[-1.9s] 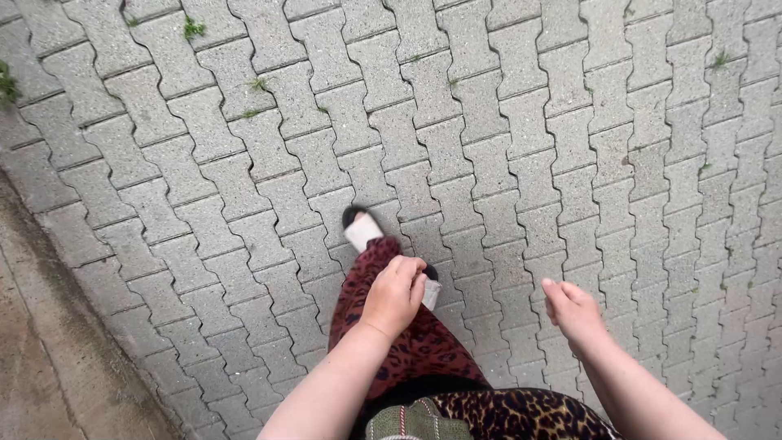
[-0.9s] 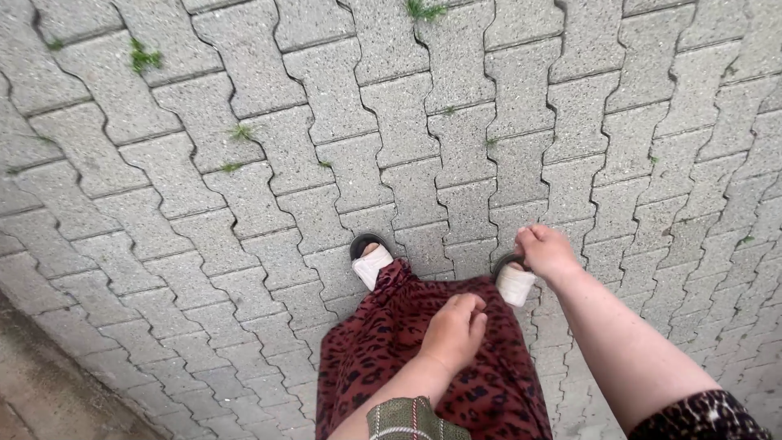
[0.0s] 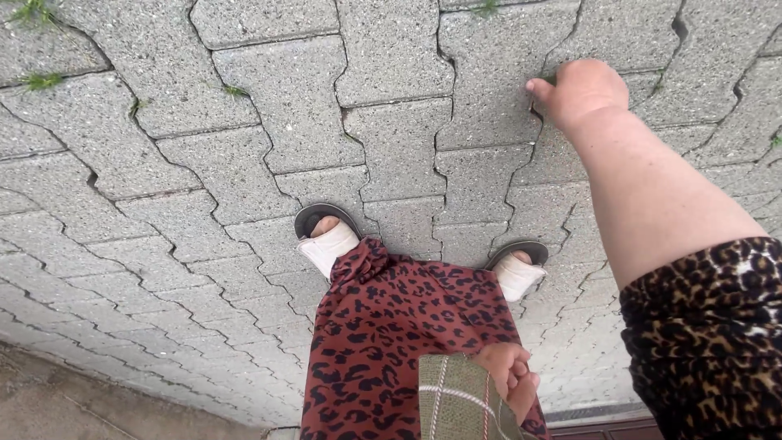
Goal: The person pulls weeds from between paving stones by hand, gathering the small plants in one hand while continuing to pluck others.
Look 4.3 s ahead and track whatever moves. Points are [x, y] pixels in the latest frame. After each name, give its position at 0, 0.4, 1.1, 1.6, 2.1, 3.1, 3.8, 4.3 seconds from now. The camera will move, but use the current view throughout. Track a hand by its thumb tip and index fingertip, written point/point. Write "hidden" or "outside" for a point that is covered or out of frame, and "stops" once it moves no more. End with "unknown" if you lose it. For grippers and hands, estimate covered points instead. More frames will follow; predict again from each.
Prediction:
small green weed: hidden hidden [548, 74] [559, 116] [491, 261] hidden hidden hidden
left hand: [534, 378]/[528, 363] [534, 372]/[529, 355] [526, 369]/[521, 358] [525, 362]/[519, 348] [456, 287]/[472, 258] [422, 281]/[435, 306] [424, 274]/[438, 296] [423, 271]/[438, 292]
right hand: [526, 80]/[563, 101] [539, 78]/[552, 91] [549, 87]/[557, 108] [557, 121]/[556, 143] [485, 268]/[483, 262] [543, 96]/[556, 92] [551, 87]/[549, 95] [550, 90]/[550, 95]

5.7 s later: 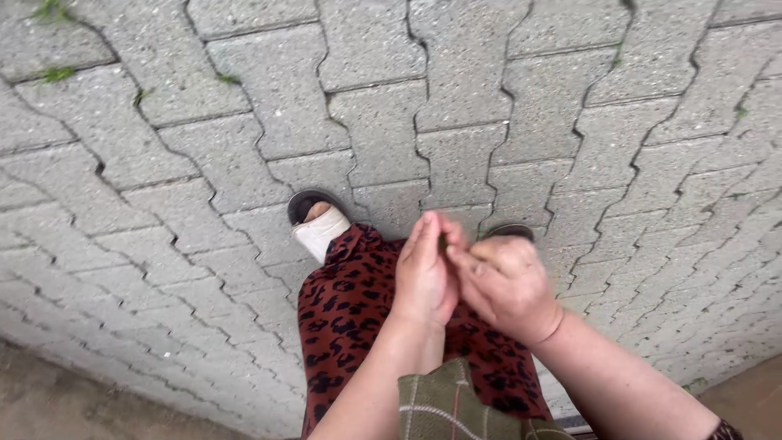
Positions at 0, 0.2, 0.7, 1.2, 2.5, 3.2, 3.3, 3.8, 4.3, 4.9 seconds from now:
tiny green weed: [617, 62] [617, 62] [617, 62] [616, 56] [428, 242] hidden hidden hidden hidden hidden
left hand: [428, 213]/[446, 229] [423, 214]/[442, 250] [423, 213]/[439, 241] [420, 211]/[436, 239] [407, 216]/[430, 224] [372, 210]/[391, 242] [369, 210]/[388, 240] [362, 203]/[380, 234] stops
right hand: [454, 270]/[455, 268] [527, 171]/[532, 179] [611, 72]/[620, 53] [616, 63]/[619, 66] [435, 250]/[436, 244] [419, 44]/[452, 63] [413, 7]/[460, 24] outside/[474, 11] outside/[448, 16] outside/[468, 9]

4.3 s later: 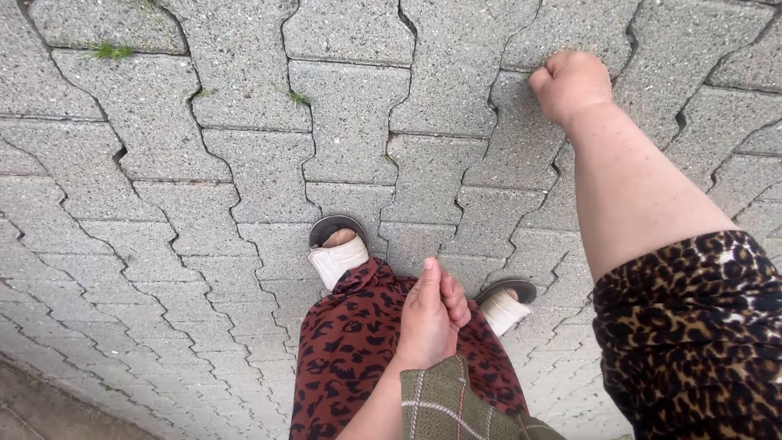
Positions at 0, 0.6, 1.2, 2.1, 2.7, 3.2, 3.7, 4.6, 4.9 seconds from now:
small green grass tuft: hidden [539, 71] [538, 73] [547, 67] [553, 63] [589, 105] [451, 278] hidden hidden
left hand: [428, 258]/[444, 292] [427, 258]/[443, 292] [431, 260]/[446, 294] [425, 260]/[440, 295] [421, 259]/[437, 292] [430, 253]/[445, 284] [422, 253]/[457, 257] [431, 342]/[448, 384] outside
right hand: [536, 76]/[544, 95] [556, 72]/[565, 94] [519, 80]/[546, 77] [546, 75]/[553, 91] [548, 81]/[555, 91] [592, 113]/[594, 128] [462, 297]/[466, 294] [537, 426]/outside outside

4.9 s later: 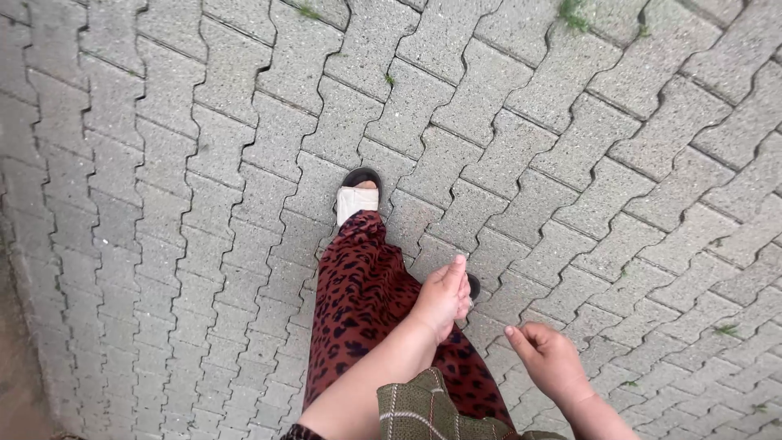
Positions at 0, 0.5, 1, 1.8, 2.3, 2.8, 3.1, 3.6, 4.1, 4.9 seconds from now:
left hand: [462, 255]/[458, 284] [489, 284]/[481, 324] [388, 155]/[378, 196] [344, 167]/[334, 186] [336, 173]/[327, 194] [336, 175]/[328, 198] [336, 176]/[329, 196] [314, 127]/[322, 142] [308, 107]/[317, 131] [303, 129]/[309, 149]
right hand: [507, 331]/[532, 356] [545, 374]/[555, 395] [442, 236]/[437, 242] [420, 149]/[417, 156] [413, 127]/[418, 140] [420, 137]/[419, 135] [423, 139]/[422, 140] [384, 134]/[380, 137] [315, 141]/[313, 139] [381, 63]/[382, 83]

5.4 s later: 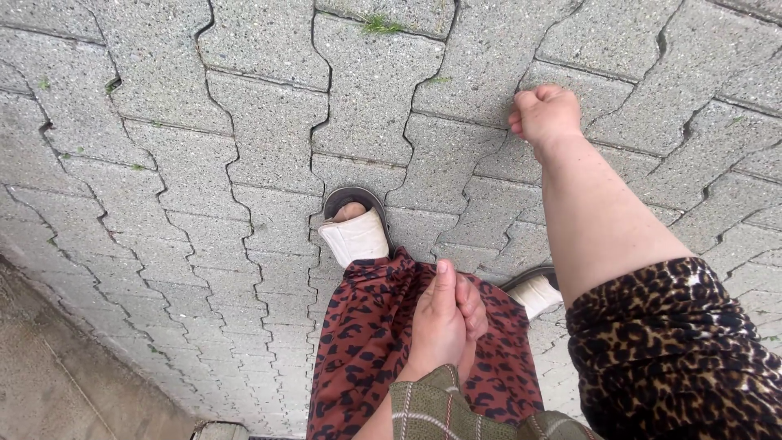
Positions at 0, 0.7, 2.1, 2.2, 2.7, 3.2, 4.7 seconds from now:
left hand: [440, 260]/[462, 299] [456, 256]/[475, 291] [387, 247]/[412, 291] [386, 243]/[410, 285] [380, 225]/[403, 266] [383, 219]/[404, 264] [393, 221]/[411, 266]
right hand: [519, 97]/[510, 104] [559, 138]/[550, 155] [428, 5]/outside [433, 3]/outside outside outside outside

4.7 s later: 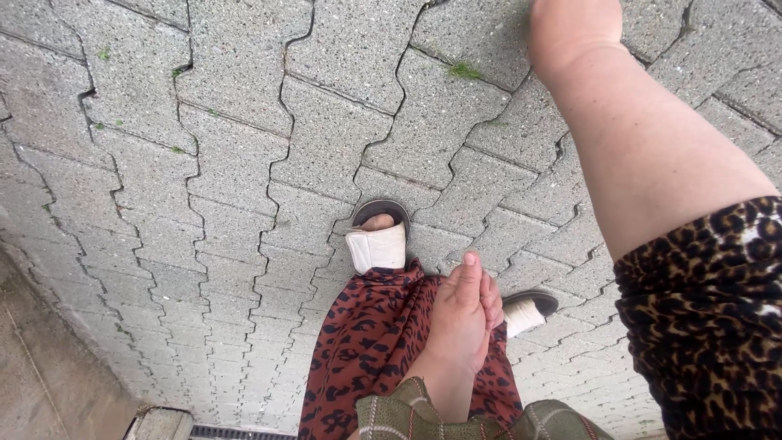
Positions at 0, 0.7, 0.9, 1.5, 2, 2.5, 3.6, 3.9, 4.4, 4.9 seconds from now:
larger spiky green weed: hidden [568, 17] [578, 23] [673, 81] [542, 323] [518, 335] [474, 327] [475, 326] [492, 323] [485, 317]
tiny grass sprig: [497, 123] [497, 123] [497, 123] [497, 123] [497, 123] [497, 123] hidden hidden [488, 280] hidden
left hand: [470, 252]/[481, 294] [472, 261]/[481, 302] [472, 263]/[482, 305] [492, 278]/[508, 311] [495, 288]/[532, 289] [500, 280]/[510, 289] [459, 274]/[471, 290] [460, 273]/[471, 290] [471, 271]/[482, 280] [460, 264]/[480, 291]
right hand: [560, 41]/[545, 33] [561, 20]/[579, 32] [562, 23]/[587, 32] [646, 72]/[636, 82] [546, 305]/[550, 307] [537, 200]/[538, 199] [495, 121]/[494, 134] [507, 127]/[503, 135] [491, 279]/[496, 282] [526, 167]/[529, 162]

